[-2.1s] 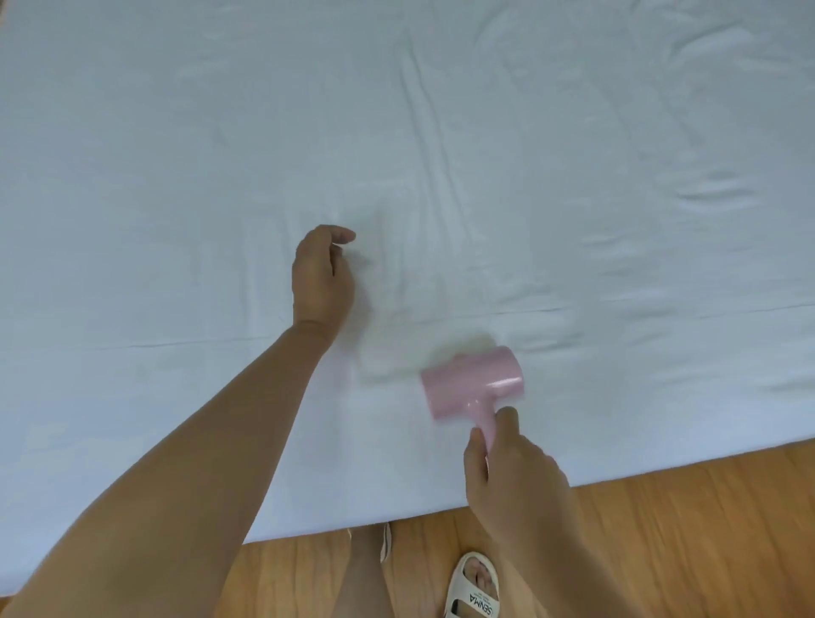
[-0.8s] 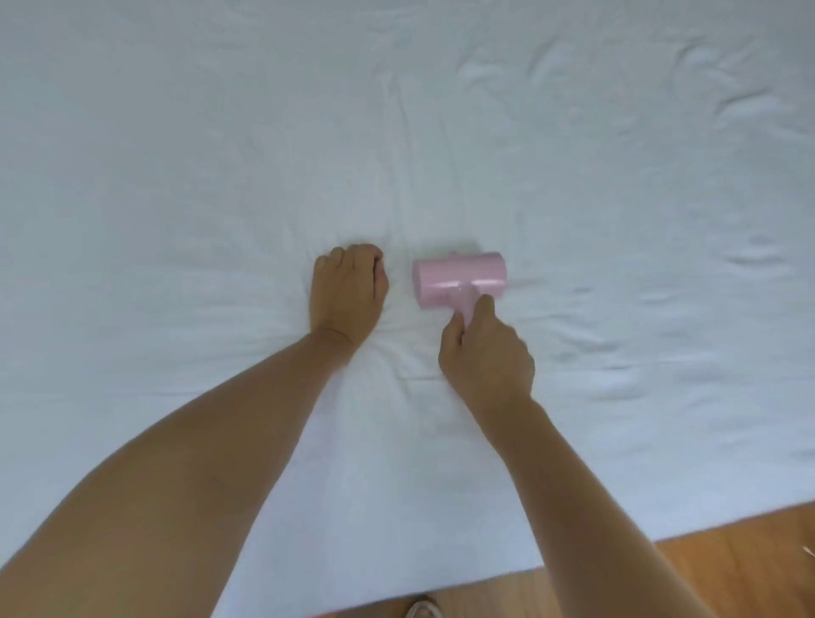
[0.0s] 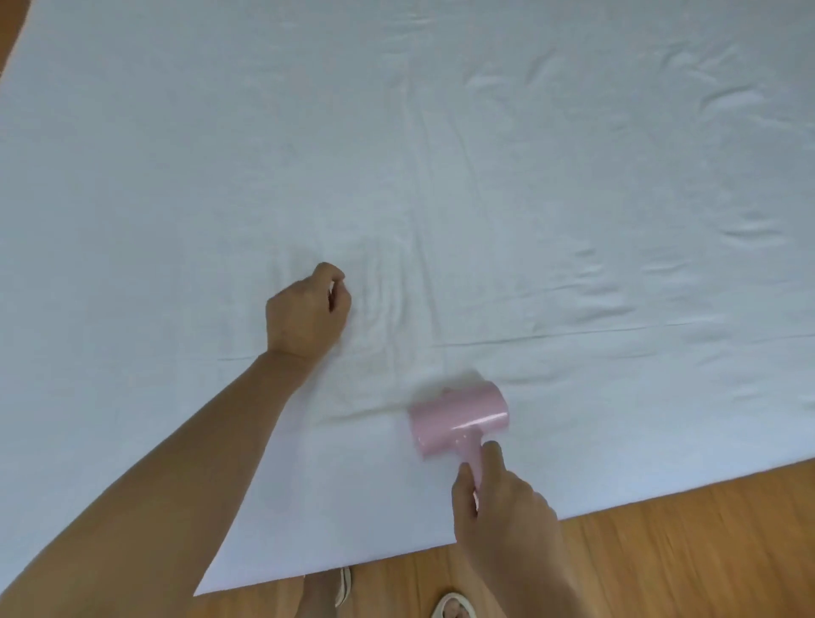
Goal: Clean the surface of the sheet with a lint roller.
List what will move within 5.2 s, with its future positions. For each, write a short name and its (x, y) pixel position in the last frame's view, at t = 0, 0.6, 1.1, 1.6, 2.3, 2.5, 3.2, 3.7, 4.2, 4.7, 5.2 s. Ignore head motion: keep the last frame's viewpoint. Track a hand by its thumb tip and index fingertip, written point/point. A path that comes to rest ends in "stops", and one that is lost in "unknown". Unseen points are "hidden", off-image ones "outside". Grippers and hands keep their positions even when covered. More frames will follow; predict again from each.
pink lint roller: (461, 423) (359, 136) (401, 316) (380, 492) (329, 352) (360, 474) (405, 352) (399, 440) (400, 445) (379, 337) (437, 423)
left hand: (336, 287)/(338, 286) (317, 289)/(324, 291) (296, 282)/(304, 278) (216, 373)/(221, 373) (220, 362)/(219, 366) stops
right hand: (463, 471)/(467, 448) (362, 150)/(379, 153) (398, 346)/(418, 333) (383, 552)/(386, 526) (338, 384)/(354, 389) (352, 539)/(352, 529) (414, 387)/(427, 385) (402, 491)/(410, 482) (397, 506)/(405, 487) (387, 366)/(402, 350) (447, 472)/(454, 466)

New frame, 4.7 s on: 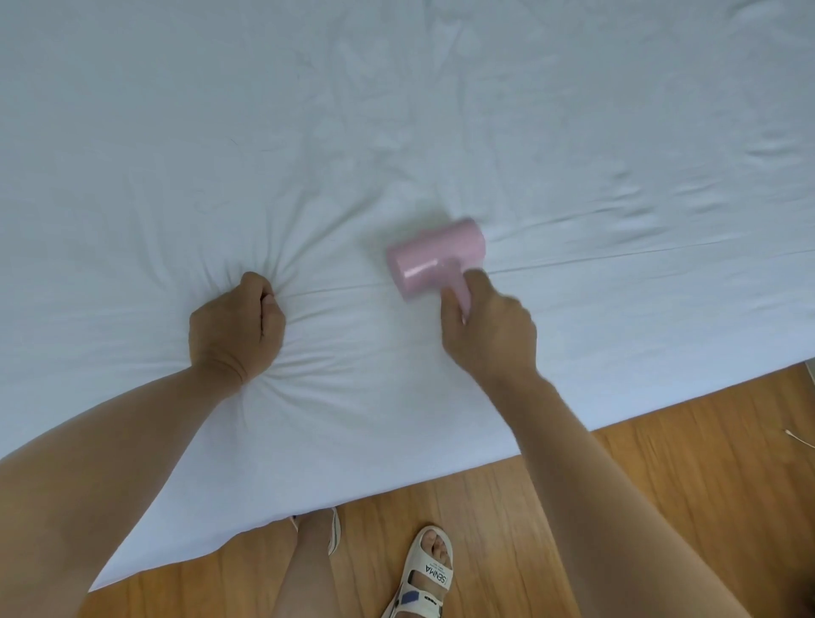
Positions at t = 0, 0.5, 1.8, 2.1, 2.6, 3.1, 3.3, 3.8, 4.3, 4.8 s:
pink lint roller: (438, 262) (501, 345) (584, 358) (585, 352) (458, 347) (262, 291) (288, 348) (321, 276) (350, 246) (321, 146)
left hand: (263, 300)/(260, 303) (263, 300)/(260, 303) (456, 367)/(458, 314) (457, 359)/(400, 304) (342, 356)/(361, 350) (159, 384)/(148, 357) (156, 408)/(134, 378) (227, 282)/(231, 280) (241, 286)/(251, 288) (243, 288)/(254, 287)
right hand: (450, 291)/(461, 276) (517, 389)/(520, 383) (579, 409)/(576, 415) (584, 403)/(580, 421) (474, 394)/(472, 391) (273, 328)/(289, 307) (296, 391)/(313, 368) (310, 314)/(336, 312) (343, 298)/(358, 287) (321, 176)/(339, 166)

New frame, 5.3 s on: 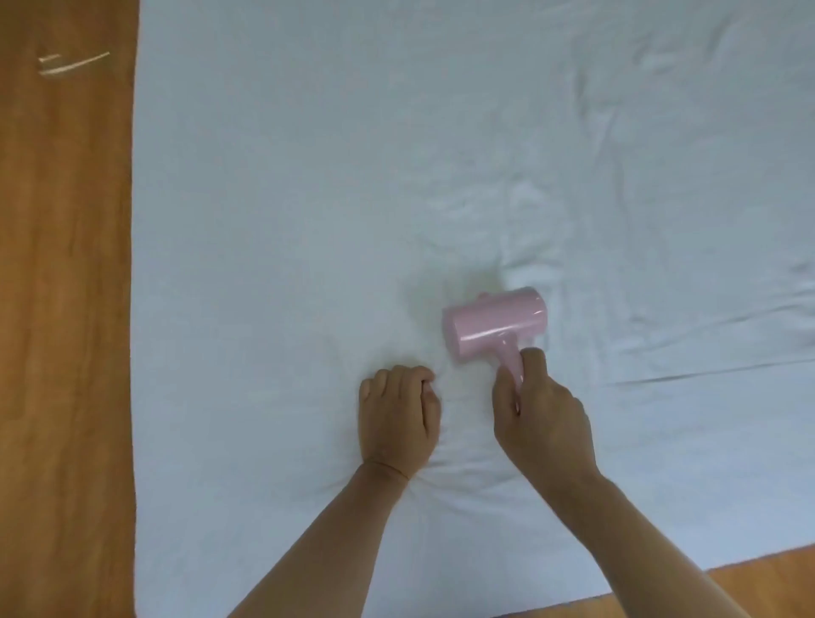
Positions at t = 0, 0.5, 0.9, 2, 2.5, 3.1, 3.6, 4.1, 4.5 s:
pink lint roller: (497, 329) (408, 216) (445, 326) (468, 429) (288, 575) (231, 536) (182, 329) (161, 249) (173, 274)
left hand: (422, 387)/(427, 384) (287, 356)/(287, 349) (287, 358)/(287, 350) (290, 361)/(293, 352) (189, 481)/(207, 451) (157, 484)/(155, 452) (132, 472)/(135, 441) (94, 402)/(90, 379) (87, 188)/(92, 168)
right hand: (503, 376)/(516, 361) (411, 242)/(430, 231) (453, 367)/(464, 341) (488, 472)/(496, 451) outside (230, 599)/(244, 602) (181, 360)/(210, 340) (157, 279)/(186, 265) (166, 317)/(185, 306)

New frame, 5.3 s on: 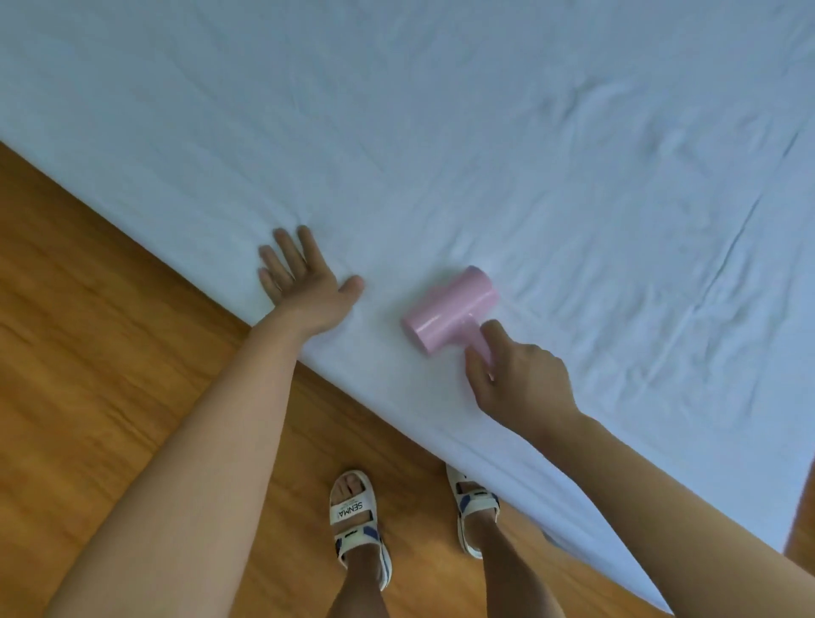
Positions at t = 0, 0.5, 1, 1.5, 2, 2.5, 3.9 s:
pink lint roller: (452, 313) (465, 327) (376, 149) (442, 227) (530, 336) (479, 99) (497, 170)
left hand: (359, 276)/(299, 232) (366, 270)/(297, 233) (362, 273)/(296, 237) (369, 271)/(305, 242) (398, 211)/(366, 137) (397, 227)/(364, 124) (460, 149)/(461, 71)
right hand: (476, 352)/(487, 345) (488, 374)/(494, 362) (383, 176)/(397, 173) (462, 260)/(468, 244) (536, 389)/(544, 382) (475, 127)/(489, 129) (468, 183)/(487, 190)

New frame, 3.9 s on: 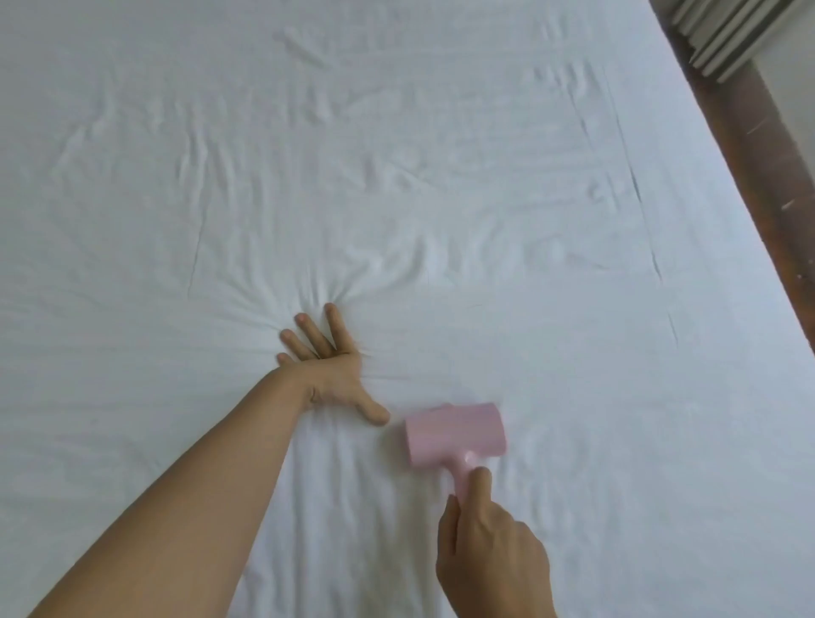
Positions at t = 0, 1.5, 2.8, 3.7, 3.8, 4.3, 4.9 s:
pink lint roller: (456, 440) (432, 184) (495, 233) (435, 119) (426, 87) outside outside
left hand: (395, 418)/(328, 316) (391, 314)/(318, 247) (383, 319)/(314, 251) (370, 216)/(308, 147) (366, 221)/(305, 152) (373, 233)/(299, 171) (370, 234)/(301, 166)
right hand: (448, 495)/(461, 465) (448, 207)/(457, 200) (529, 245)/(549, 259) (437, 144)/(442, 137) (426, 109)/(436, 101) outside (344, 13)/(351, 10)

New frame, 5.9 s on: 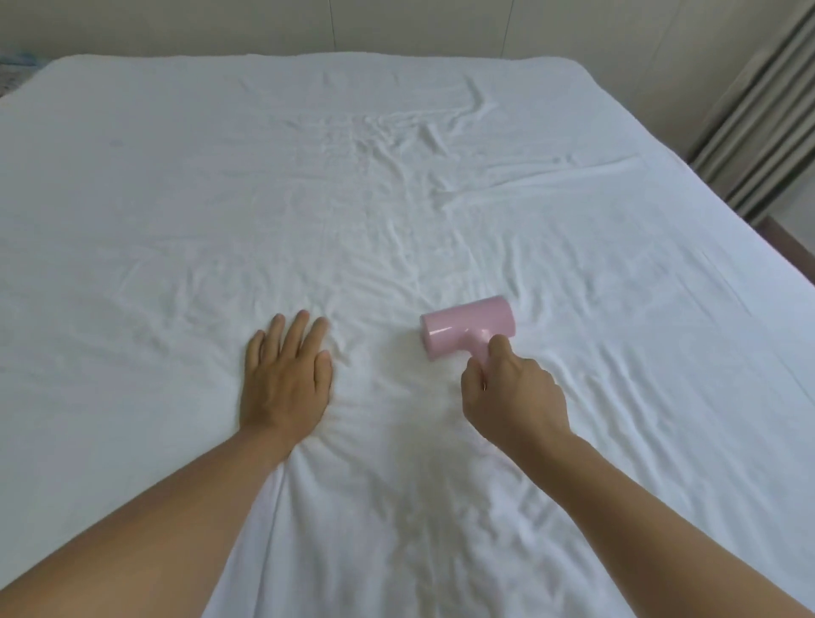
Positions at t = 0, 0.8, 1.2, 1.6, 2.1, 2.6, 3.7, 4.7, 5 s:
pink lint roller: (470, 330) (417, 282) (384, 277) (344, 161) (343, 157) (389, 352) (311, 154) (339, 256) (370, 364)
left hand: (322, 356)/(318, 328) (314, 362)/(314, 321) (314, 362)/(312, 324) (316, 368)/(313, 325) (313, 361)/(311, 324) (314, 363)/(313, 326) (309, 359)/(304, 325) (306, 363)/(298, 326) (272, 408)/(280, 368)
right hand: (484, 363)/(493, 366) (416, 313)/(427, 300) (387, 310)/(394, 297) (346, 180)/(351, 181) (347, 176)/(355, 168) (383, 392)/(390, 379) (332, 191)/(338, 186) (343, 282)/(349, 276) (375, 398)/(380, 388)

